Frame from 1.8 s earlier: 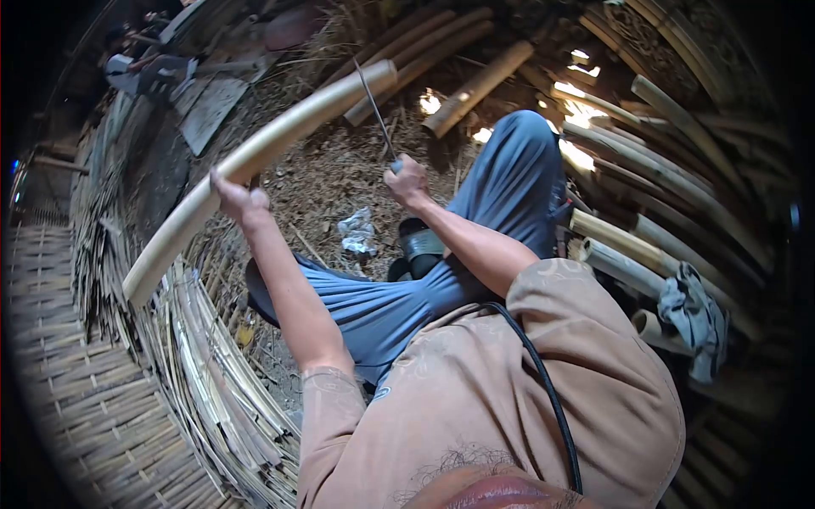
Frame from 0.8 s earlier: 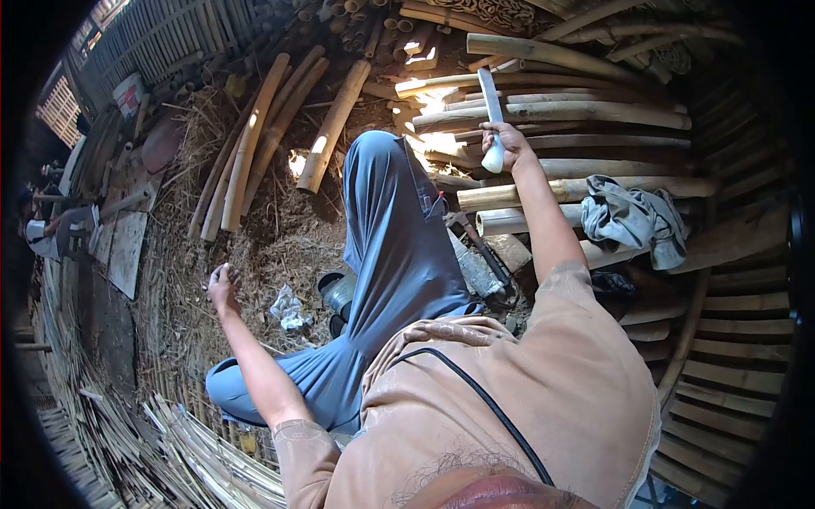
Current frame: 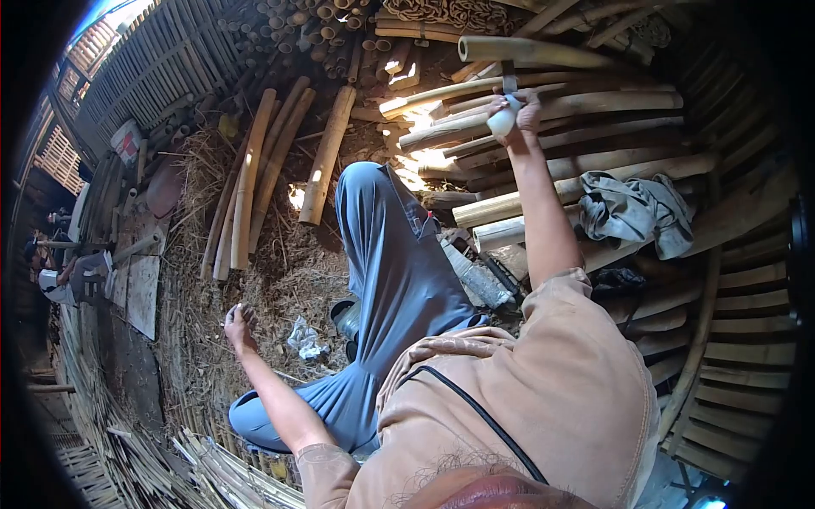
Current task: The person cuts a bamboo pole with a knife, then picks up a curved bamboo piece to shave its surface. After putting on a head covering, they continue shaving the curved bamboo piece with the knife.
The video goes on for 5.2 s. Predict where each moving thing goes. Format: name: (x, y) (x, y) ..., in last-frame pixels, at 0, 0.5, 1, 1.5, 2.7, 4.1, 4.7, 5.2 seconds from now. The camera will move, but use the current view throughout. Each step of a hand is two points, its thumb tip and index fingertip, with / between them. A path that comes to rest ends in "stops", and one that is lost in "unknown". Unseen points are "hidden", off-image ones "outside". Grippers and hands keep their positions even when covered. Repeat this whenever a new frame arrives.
long knife with a pale handle: (509, 84) (516, 90) (490, 97) (531, 59) (435, 73) (48, 238) (138, 259) (270, 255)
greenish-yellow bamboo pole with a jagged end: (535, 51) (540, 60) (537, 54) (581, 20) (528, 59) (162, 132) (203, 331) (203, 353)
left hand: (237, 306)/(238, 304) (239, 305)/(239, 303) (236, 307)/(237, 306) (230, 315)/(231, 313) (176, 361)/(175, 353) (175, 162)/(152, 154) (170, 361)/(177, 359) (176, 405)/(179, 399)
right hand: (514, 91)/(496, 86) (504, 108)/(501, 113) (473, 108)/(472, 112) (508, 87)/(513, 97) (455, 63)/(455, 64) (78, 212)/(79, 197) (183, 263)/(189, 248) (292, 270)/(296, 262)

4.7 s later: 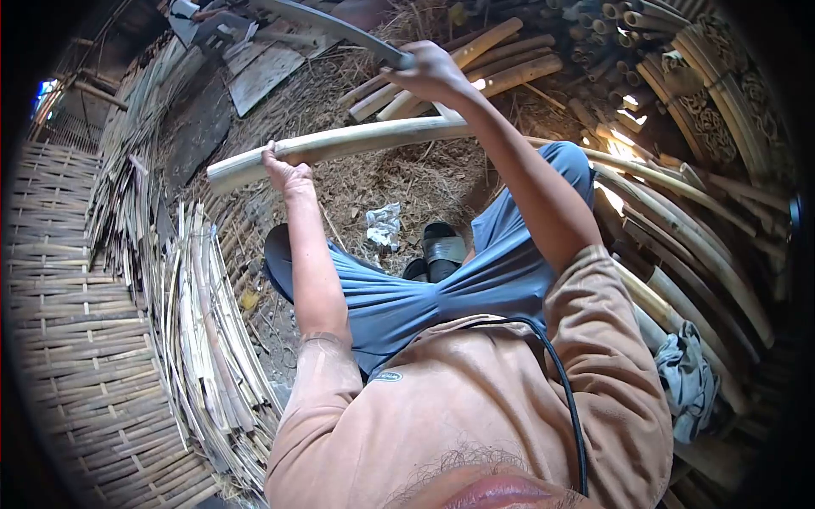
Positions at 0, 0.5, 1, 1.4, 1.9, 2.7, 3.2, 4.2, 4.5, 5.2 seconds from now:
long knife with a pale handle: (341, 31) (437, 139) (407, 151) (421, 156) (414, 157) (352, 177) (366, 166) (433, 144) (418, 148) (422, 150)
greenish-yellow bamboo pole with a jagged end: (341, 141) (317, 161) (301, 174) (301, 183) (298, 183) (292, 174) (293, 174) (301, 183) stops
left hand: (267, 140)/(273, 143) (230, 180)/(235, 177) (210, 199)/(213, 198) (205, 216)/(208, 211) (206, 207)/(208, 220) (210, 204)/(205, 208) (209, 202)/(203, 212) (208, 210)/(212, 218) (210, 206)/(218, 222) (213, 210)/(221, 225)
right hand: (384, 72)/(398, 67) (444, 167)/(451, 164) (430, 188)/(437, 182) (438, 193)/(443, 187) (430, 195)/(435, 192) (404, 206)/(402, 197) (409, 198)/(408, 188) (439, 172)/(450, 170) (420, 175)/(430, 180) (425, 172)/(436, 178)

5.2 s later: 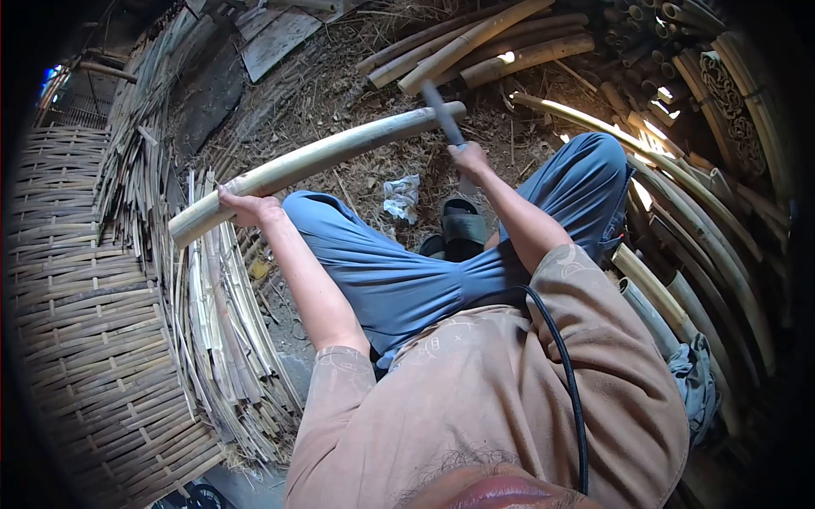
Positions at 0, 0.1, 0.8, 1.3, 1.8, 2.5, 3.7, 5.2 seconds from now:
long knife with a pale handle: (447, 122) (430, 125) (438, 115) (439, 114) (410, 119) (417, 117) (446, 114) (406, 125)
left hand: (219, 186)/(228, 200) (219, 186)/(229, 198) (219, 186)/(227, 177) (221, 187)/(228, 182) (222, 189)/(228, 186) (223, 186)/(226, 180) (225, 194)/(232, 165) (223, 167)/(224, 200)
right hand: (449, 146)/(461, 153) (447, 148)/(459, 151) (440, 144)/(449, 153) (445, 141)/(453, 153) (422, 149)/(432, 154) (425, 148)/(431, 157) (452, 141)/(460, 151) (426, 167)/(434, 160)

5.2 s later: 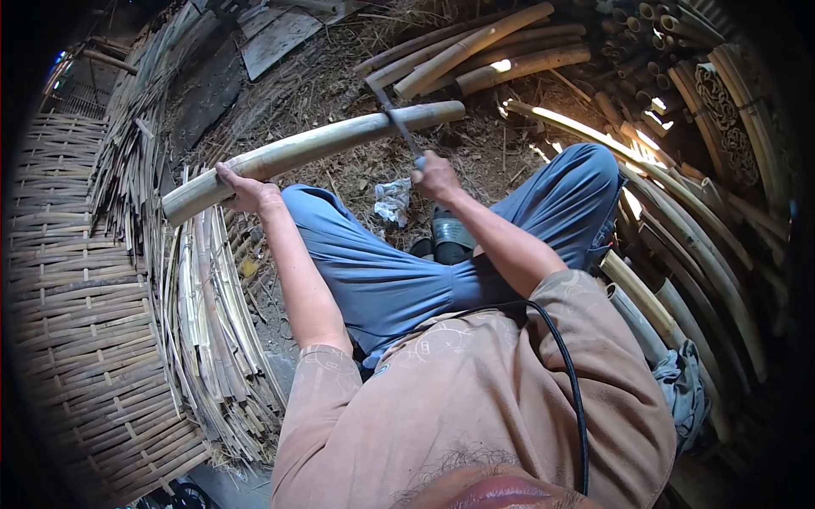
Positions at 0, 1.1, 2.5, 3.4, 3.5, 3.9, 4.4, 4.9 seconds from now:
long knife with a pale handle: (400, 127) (405, 127) (446, 127) (439, 130) (439, 130) (445, 123) (453, 118) (488, 114)
greenish-yellow bamboo pole with a jagged end: (312, 145) (309, 142) (306, 143) (214, 77) (214, 74) (263, 48) (227, 109) (289, 117)
left hand: (219, 161)/(217, 194) (222, 160)/(221, 189) (233, 159)/(221, 186) (208, 53)/(164, 72) (212, 53)/(168, 68) (294, 131)/(336, 113) (244, 132)/(270, 110) (237, 126)/(244, 131)
right hand: (418, 169)/(426, 163) (423, 170)/(430, 167) (454, 166)/(460, 171) (455, 171)/(461, 175) (455, 171)/(461, 175) (459, 168)/(464, 173) (459, 163)/(464, 167) (469, 146)/(469, 152)

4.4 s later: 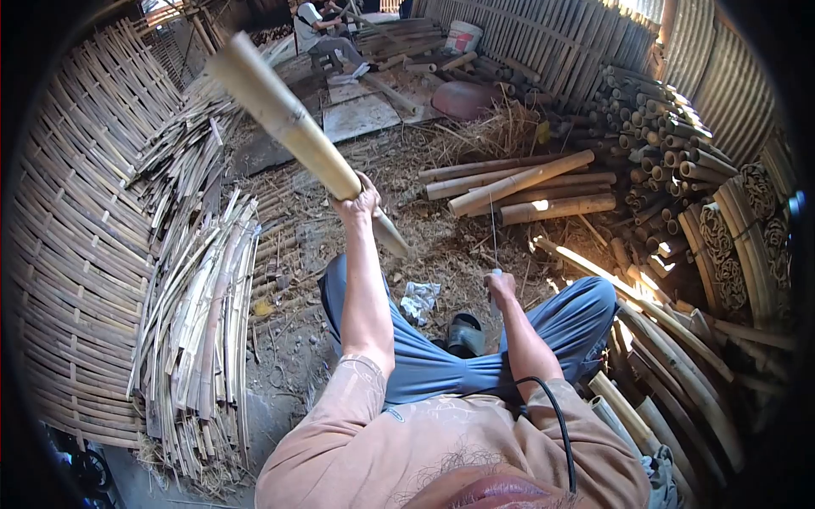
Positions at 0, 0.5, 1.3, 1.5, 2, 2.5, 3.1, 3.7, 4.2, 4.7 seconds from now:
long knife with a pale handle: (494, 242) (523, 244) (401, 240) (477, 262) (479, 256) (480, 257) (482, 257) (484, 250) (465, 251) (451, 249)
greenish-yellow bamboo pole with a jagged end: (325, 162) (376, 195) (372, 214) (371, 222) (377, 219) (379, 219) (372, 220) (367, 223) (370, 230) (369, 230)
left hand: (331, 188)/(358, 182) (335, 181)/(333, 188) (347, 185)/(327, 192) (342, 190)/(326, 203) (354, 199)/(351, 194) (353, 204)/(357, 194) (348, 195)/(332, 208) (334, 195)/(313, 217) (308, 201)/(286, 223) (311, 202)/(289, 223)
right hand: (489, 281)/(491, 285) (501, 268)/(500, 273) (435, 288)/(438, 279) (466, 292)/(467, 296) (469, 287)/(468, 292) (470, 286)/(469, 291) (471, 285)/(470, 290) (485, 274)/(493, 273) (461, 274)/(467, 282) (454, 273)/(459, 280)

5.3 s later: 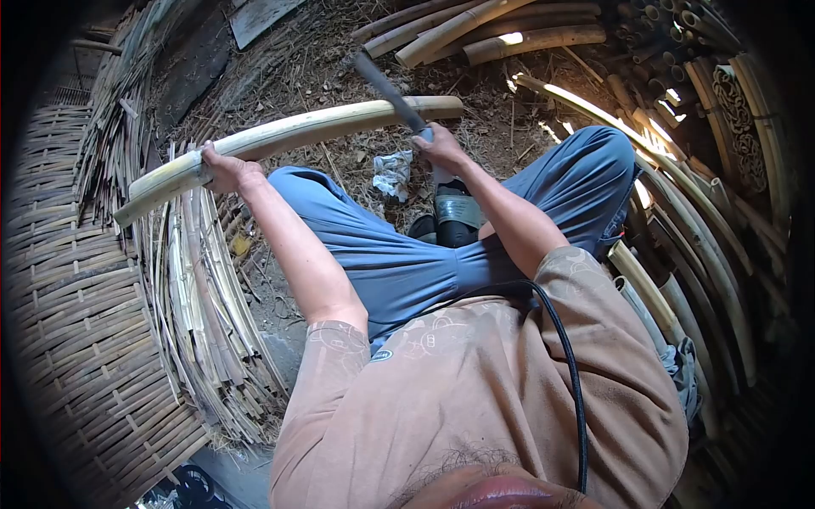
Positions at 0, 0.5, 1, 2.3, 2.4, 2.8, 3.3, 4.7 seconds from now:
long knife with a pale handle: (401, 104) (418, 107) (429, 105) (453, 3) outside (456, 11) outside (448, 112)
greenish-yellow bamboo pole with a jagged end: (293, 131) (295, 132) (296, 132) (266, 105) (264, 93) (333, 80) (255, 184) (191, 132)
left hand: (207, 139)/(202, 167) (208, 143)/(203, 160) (209, 146)/(202, 152) (216, 101)/(204, 101) (218, 85)/(202, 87) (234, 57)/(229, 48) (118, 176)/(88, 193) (100, 129)/(81, 152)
right hand: (416, 137)/(426, 133) (429, 143)/(439, 138) (429, 142)/(440, 140) (464, 22)/(463, 12) (472, 13)/(471, 5) (473, 24)/(470, 16) outside (394, 126)/(395, 127)

